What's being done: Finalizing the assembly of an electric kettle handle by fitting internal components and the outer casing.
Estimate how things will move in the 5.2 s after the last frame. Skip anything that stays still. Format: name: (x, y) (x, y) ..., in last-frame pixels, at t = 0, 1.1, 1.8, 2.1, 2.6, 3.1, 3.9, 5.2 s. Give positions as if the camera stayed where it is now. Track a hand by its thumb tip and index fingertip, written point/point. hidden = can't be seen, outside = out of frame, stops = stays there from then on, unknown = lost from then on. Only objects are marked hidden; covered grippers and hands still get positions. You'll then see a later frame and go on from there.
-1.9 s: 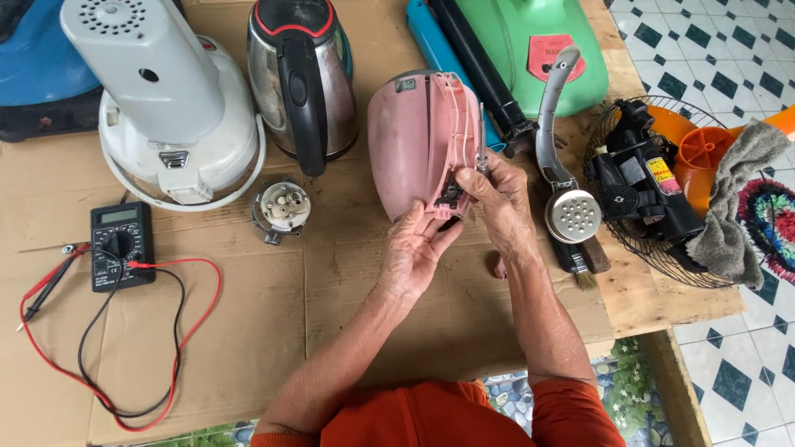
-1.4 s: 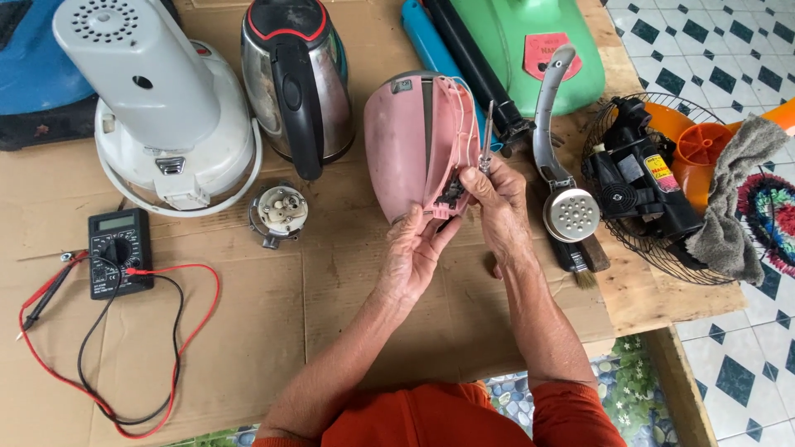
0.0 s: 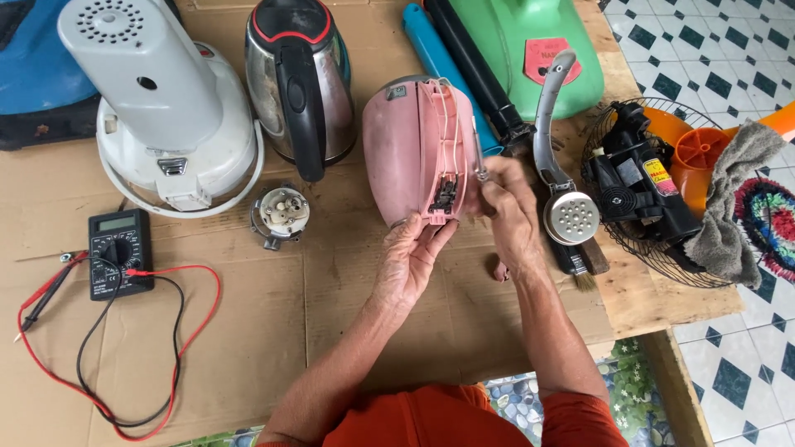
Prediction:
clear-handled tester screwdriver: (481, 169) (518, 224) (503, 214) (501, 210) (491, 205) (485, 205) (473, 209) (470, 205)
right hand: (490, 185)/(479, 170) (510, 235)/(513, 215) (500, 216)/(502, 205) (500, 207)/(499, 198) (480, 206)/(506, 174) (462, 209)/(482, 179) (446, 208)/(449, 179) (463, 202)/(464, 180)

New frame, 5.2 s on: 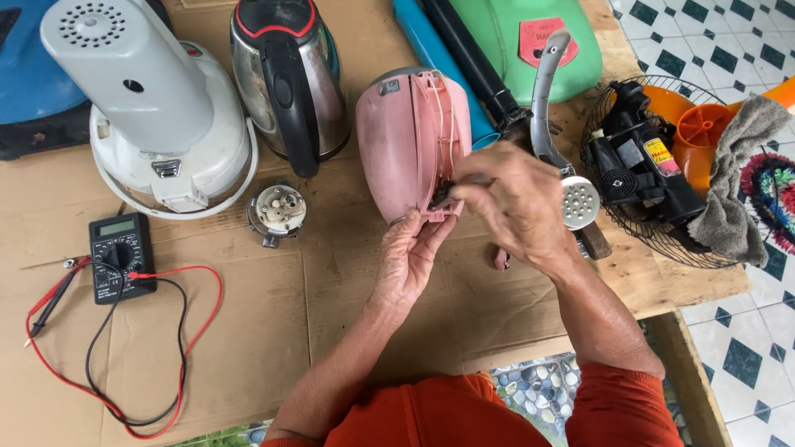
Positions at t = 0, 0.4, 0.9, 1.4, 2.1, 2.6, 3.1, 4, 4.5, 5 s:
clear-handled tester screwdriver: (462, 192) (469, 185) (468, 189) (486, 193) (491, 192) (490, 201) (479, 196) (477, 186) stops
right hand: (454, 189)/(454, 167) (466, 180)/(471, 157) (456, 186)/(461, 166) (490, 187)/(499, 169) (498, 186)/(508, 173) (477, 203)/(491, 185) (471, 198)/(478, 169) (460, 189)/(460, 162) (455, 188)/(477, 162) (478, 186)/(499, 158)

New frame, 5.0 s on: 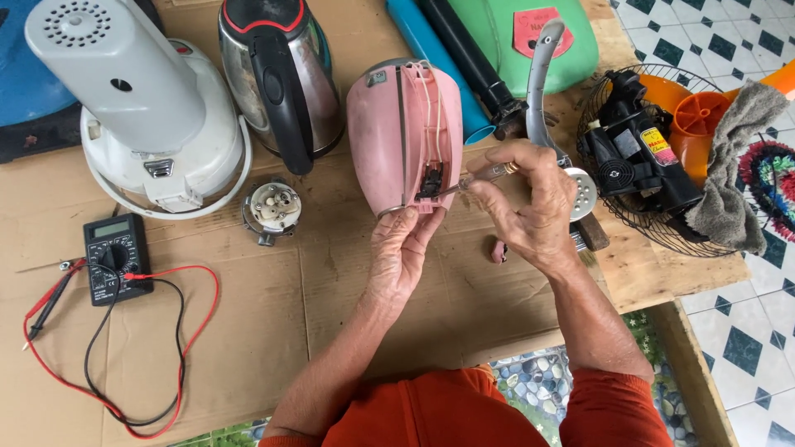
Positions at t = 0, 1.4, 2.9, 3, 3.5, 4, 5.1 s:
pink kettle handle with switch: (429, 138) (431, 136) (426, 130) (425, 129) (430, 129) (427, 130) (457, 130)
clear-handled tester screwdriver: (472, 180) (474, 170) (458, 152) (461, 146) (469, 140) (462, 152) (503, 159)
left hand: (414, 211)/(410, 205) (399, 203)/(403, 202) (393, 201)/(396, 199) (394, 202)/(396, 199) (395, 204)/(397, 200) (395, 204)/(398, 199) (395, 207)/(388, 202)
right hand: (471, 181)/(490, 152) (458, 171)/(486, 140) (426, 174)/(420, 129) (425, 173)/(423, 128) (438, 164)/(438, 121) (430, 173)/(429, 128) (471, 169)/(474, 132)

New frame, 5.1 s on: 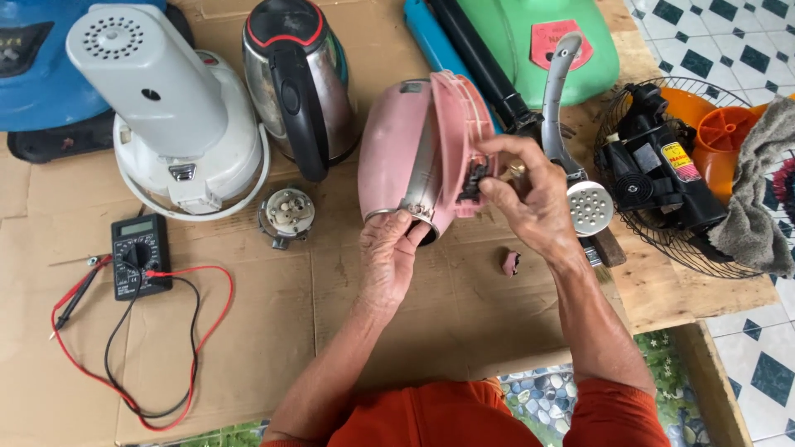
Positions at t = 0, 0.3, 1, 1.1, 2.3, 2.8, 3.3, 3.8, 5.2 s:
pink electric kettle body: (400, 155) (396, 173) (408, 188) (409, 189) (411, 195) (406, 187) (401, 185) (394, 186) (391, 176)
pink kettle handle with switch: (466, 144) (477, 168) (486, 210) (488, 213) (491, 203) (485, 203) (485, 199) (481, 200) (479, 189)
clear-handled tester screwdriver: (512, 174) (519, 220) (487, 294) (487, 298) (520, 265) (517, 233) (470, 274) (449, 274) (447, 247)
left hand: (404, 217)/(397, 212) (406, 229)/(396, 222) (426, 258)/(419, 240) (430, 263)/(422, 244) (435, 269)/(427, 257) (427, 258)/(421, 245) (417, 253)/(415, 245) (414, 251)/(412, 248) (414, 251)/(404, 224)
right hand: (479, 182)/(483, 146) (490, 216)/(501, 189) (483, 265)/(493, 245) (488, 267)/(493, 249) (488, 238)/(496, 226) (493, 233)/(498, 225) (437, 271)/(440, 263) (422, 261)/(426, 255) (416, 240)/(420, 241)

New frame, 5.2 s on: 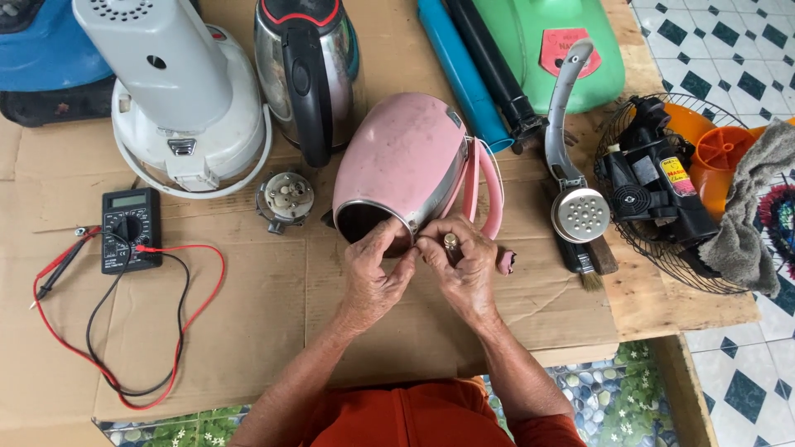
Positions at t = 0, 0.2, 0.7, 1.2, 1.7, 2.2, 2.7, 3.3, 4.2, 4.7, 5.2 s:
pink electric kettle body: (399, 169) (399, 168) (399, 159) (401, 158) (405, 152) (405, 147) (398, 144) (404, 147) (410, 150) (415, 153) (416, 154)
pink kettle handle with switch: (486, 189) (486, 189) (486, 205) (486, 204) (480, 203) (467, 209) (445, 190) (445, 194) (444, 207) (451, 213) (452, 215)
clear-handled tester screwdriver: (451, 243) (450, 239) (542, 205) (538, 214) (533, 225) (527, 239) stops
left hand: (415, 246)/(408, 218) (415, 244)/(408, 215) (402, 221)/(397, 194) (407, 220)/(402, 191) (412, 208)/(412, 177) (413, 207)/(412, 173) (408, 201)/(408, 161) (406, 212)/(413, 172) (415, 215)/(418, 181) (428, 223)/(432, 188) (436, 221)/(434, 191)
right hand: (419, 235)/(423, 236) (416, 234)/(420, 237) (541, 207)/(542, 187) (522, 230)/(519, 200) (489, 247)/(477, 234) (490, 218)/(472, 195) (466, 194)/(448, 174) (460, 195)/(442, 176) (462, 218)/(444, 193) (454, 205)/(457, 210) (454, 210)/(460, 212)

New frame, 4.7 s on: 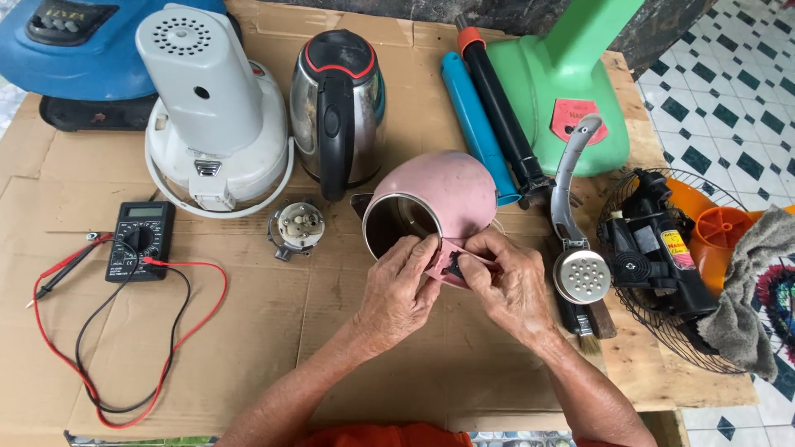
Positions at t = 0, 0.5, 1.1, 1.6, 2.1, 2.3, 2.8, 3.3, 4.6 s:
pink electric kettle body: (429, 202) (429, 203) (426, 202) (430, 201) (437, 189) (440, 202) (453, 270) (456, 289) (473, 299)
pink kettle handle with switch: (457, 263) (458, 265) (457, 261) (464, 256) (495, 218) (509, 215) (514, 224) (514, 222) (526, 219)
left hand: (433, 270)/(442, 237) (442, 270)/(443, 241) (432, 262)/(439, 231) (438, 260)/(447, 225) (465, 229)/(471, 200) (469, 235)/(474, 208) (479, 255)/(502, 229) (475, 286)/(525, 246) (495, 322)/(530, 257)
right hand: (461, 256)/(463, 261) (460, 261)/(466, 263) (453, 284)/(453, 256) (462, 265)/(452, 246) (492, 236)/(485, 207) (509, 237)/(498, 203) (516, 229)/(494, 208) (537, 232)/(502, 227) (556, 222)/(519, 228)

